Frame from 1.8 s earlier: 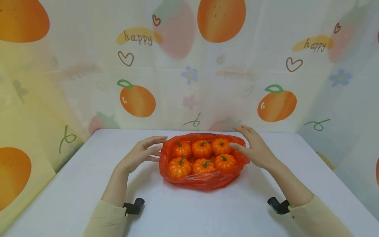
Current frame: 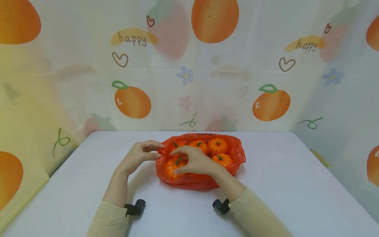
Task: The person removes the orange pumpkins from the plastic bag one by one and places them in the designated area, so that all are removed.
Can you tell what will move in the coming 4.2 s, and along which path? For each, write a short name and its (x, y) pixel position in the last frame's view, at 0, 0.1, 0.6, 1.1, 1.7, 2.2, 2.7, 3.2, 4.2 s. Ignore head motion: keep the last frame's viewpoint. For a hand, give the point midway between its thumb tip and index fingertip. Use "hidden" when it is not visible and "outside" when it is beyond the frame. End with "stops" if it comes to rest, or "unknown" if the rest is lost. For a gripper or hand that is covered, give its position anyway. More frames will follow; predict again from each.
small orange pumpkin: (176, 169) (176, 169) (176, 168) (176, 168) (176, 168) (176, 163) (181, 157) (193, 148) (221, 138)
right hand: (168, 163) (167, 163) (166, 164) (166, 167) (166, 167) (168, 160) (173, 154) (184, 145) (213, 135)

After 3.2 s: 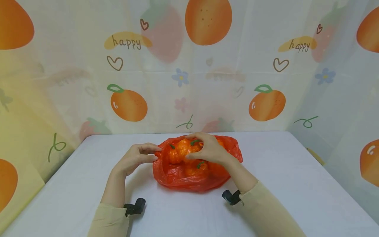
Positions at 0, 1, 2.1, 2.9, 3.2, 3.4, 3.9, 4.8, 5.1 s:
small orange pumpkin: (189, 149) (217, 139) (250, 136) (259, 142) (259, 144) (258, 146) (256, 150) stops
right hand: (180, 147) (209, 136) (243, 132) (254, 136) (254, 139) (253, 141) (250, 144) stops

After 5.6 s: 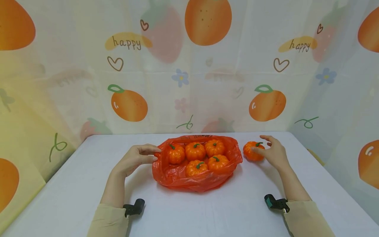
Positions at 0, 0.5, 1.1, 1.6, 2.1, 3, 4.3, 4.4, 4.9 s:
right hand: (250, 141) (247, 132) (227, 130) (211, 138) (197, 146) (185, 159) (186, 171) (186, 171) (185, 166)

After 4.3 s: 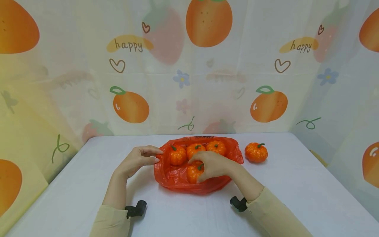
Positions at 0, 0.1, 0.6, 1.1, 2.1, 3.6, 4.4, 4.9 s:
small orange pumpkin: (197, 172) (197, 172) (195, 168) (196, 157) (207, 143) (234, 136) (252, 133) (263, 131)
right hand: (188, 172) (188, 172) (186, 167) (187, 155) (199, 142) (226, 133) (244, 130) (255, 128)

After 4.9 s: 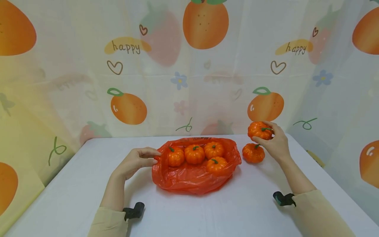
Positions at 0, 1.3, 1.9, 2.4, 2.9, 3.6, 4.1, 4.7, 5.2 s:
small orange pumpkin: (260, 132) (277, 141) (277, 148) (276, 151) stops
right hand: (253, 129) (271, 137) (271, 144) (269, 146) (269, 148) (268, 148) (270, 146) (273, 133) (266, 128)

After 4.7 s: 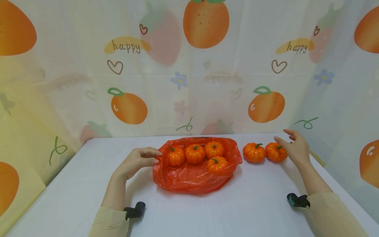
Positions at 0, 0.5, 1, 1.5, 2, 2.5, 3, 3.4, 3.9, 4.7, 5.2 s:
right hand: (274, 132) (267, 128) (256, 127) (240, 131) (227, 136) (217, 145) (212, 154) (211, 159) (210, 163) stops

